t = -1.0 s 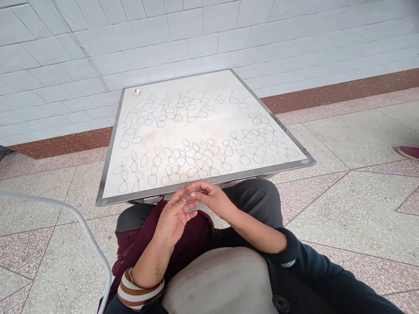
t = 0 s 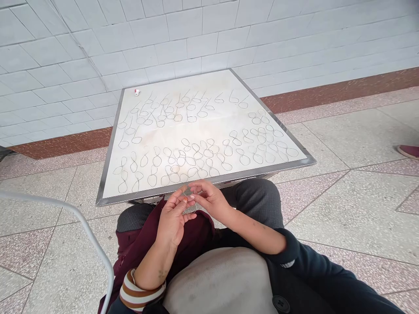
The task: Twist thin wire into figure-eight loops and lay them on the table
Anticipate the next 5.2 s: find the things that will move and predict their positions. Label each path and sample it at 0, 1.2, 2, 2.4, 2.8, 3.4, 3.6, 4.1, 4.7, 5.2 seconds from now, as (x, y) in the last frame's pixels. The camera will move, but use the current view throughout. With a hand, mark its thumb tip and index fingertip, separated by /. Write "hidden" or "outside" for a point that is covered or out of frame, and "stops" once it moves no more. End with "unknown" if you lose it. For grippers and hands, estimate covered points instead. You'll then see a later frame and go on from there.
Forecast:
thin wire figure-eight: (190, 196) (190, 199) (187, 199) (187, 200) (185, 198) (185, 197) (184, 197) (186, 197) (180, 204) (182, 203)
left hand: (188, 198)/(184, 187) (190, 199)/(185, 188) (191, 201)/(182, 185) (191, 202)/(184, 185) (190, 201)/(183, 185) (188, 200)/(181, 185) (187, 200)/(179, 184) (188, 202)/(180, 186) (178, 200)/(168, 186) (181, 200)/(170, 184)
right hand: (192, 196)/(189, 187) (193, 198)/(193, 200) (193, 194)/(188, 200) (190, 193)/(188, 198) (190, 197)/(191, 203) (186, 194)/(185, 197) (186, 190)/(185, 194) (187, 192)/(187, 194) (182, 206)/(183, 205) (187, 202)/(185, 205)

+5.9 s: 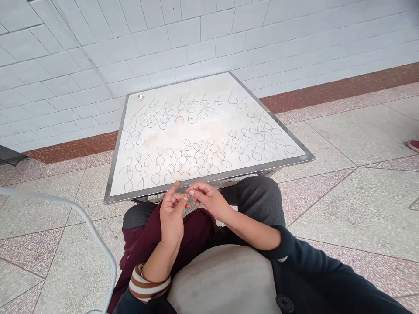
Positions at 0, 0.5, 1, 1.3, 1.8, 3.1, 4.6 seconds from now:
right hand: (190, 192)/(188, 193) (191, 190)/(190, 192) (191, 190)/(190, 193) (190, 192)/(189, 193) (188, 195)/(188, 195) (189, 194)/(189, 196) (186, 199)/(187, 204)

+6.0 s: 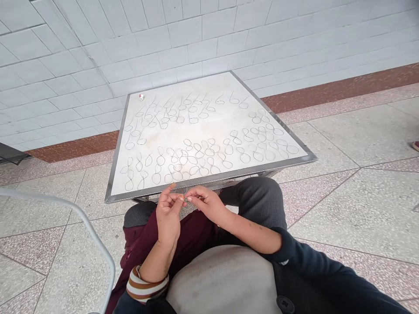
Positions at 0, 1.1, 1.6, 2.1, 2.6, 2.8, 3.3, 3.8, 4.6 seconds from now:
left hand: (182, 196)/(174, 185) (187, 198)/(180, 184) (191, 199)/(185, 186) (184, 198)/(185, 184) (186, 198)/(183, 187) (189, 200)/(184, 186) (189, 201)/(183, 187) (189, 201)/(181, 186) (187, 201)/(174, 184)
right hand: (189, 198)/(186, 198) (190, 195)/(184, 188) (189, 199)/(184, 186) (190, 196)/(188, 187) (193, 192)/(185, 186) (192, 192)/(185, 186) (192, 197)/(183, 186) (192, 197)/(184, 186) (185, 206)/(189, 192)

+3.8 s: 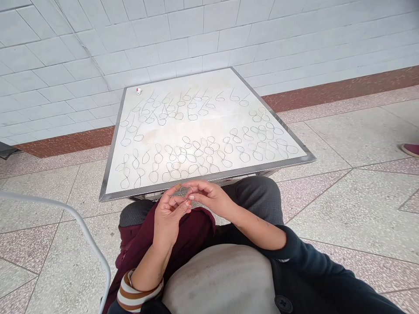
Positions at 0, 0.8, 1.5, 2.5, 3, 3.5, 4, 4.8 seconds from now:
right hand: (191, 198)/(183, 186) (184, 206)/(188, 192) (190, 198)/(189, 192) (188, 201)/(188, 199) (187, 203)/(187, 202) (188, 203)/(187, 203) (188, 200)/(188, 202) (188, 199)/(190, 202)

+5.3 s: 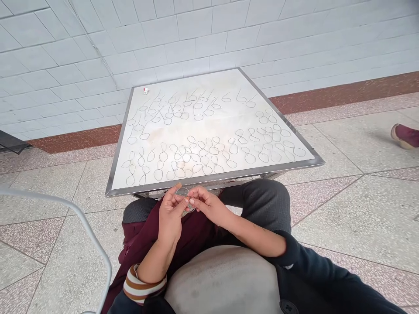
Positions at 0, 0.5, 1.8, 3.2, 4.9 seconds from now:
thin wire figure-eight: (187, 201) (188, 199) (187, 199) (187, 189) (250, 116)
left hand: (188, 197)/(181, 185) (187, 196)/(183, 188) (187, 198)/(178, 182) (177, 192)/(177, 183) unknown
right hand: (190, 199)/(189, 198) (192, 197)/(189, 198) (193, 199)/(190, 200) (196, 190)/(195, 188) (251, 110)/(253, 112)

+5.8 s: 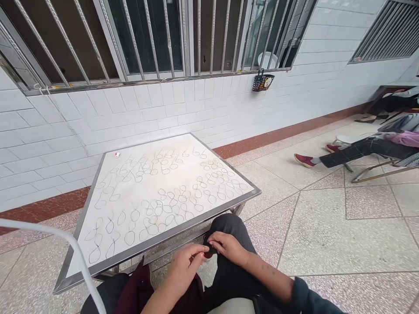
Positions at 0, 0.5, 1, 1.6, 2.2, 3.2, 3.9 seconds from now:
thin wire with one loop and a tail: (165, 168) (165, 168) (165, 168) (164, 173) (153, 216) (171, 244) (168, 251)
left hand: (204, 254)/(212, 250) (177, 236)/(181, 228) (192, 252)/(203, 242) (184, 247)/(193, 237) (152, 232)/(153, 223) (162, 246)/(169, 237) (158, 249)/(165, 237)
right hand: (212, 242)/(210, 246) (201, 239)/(198, 241) (173, 173)/(171, 175) (172, 175)/(171, 178) (164, 233)/(159, 236) (175, 251)/(174, 247) (173, 251)/(174, 248)

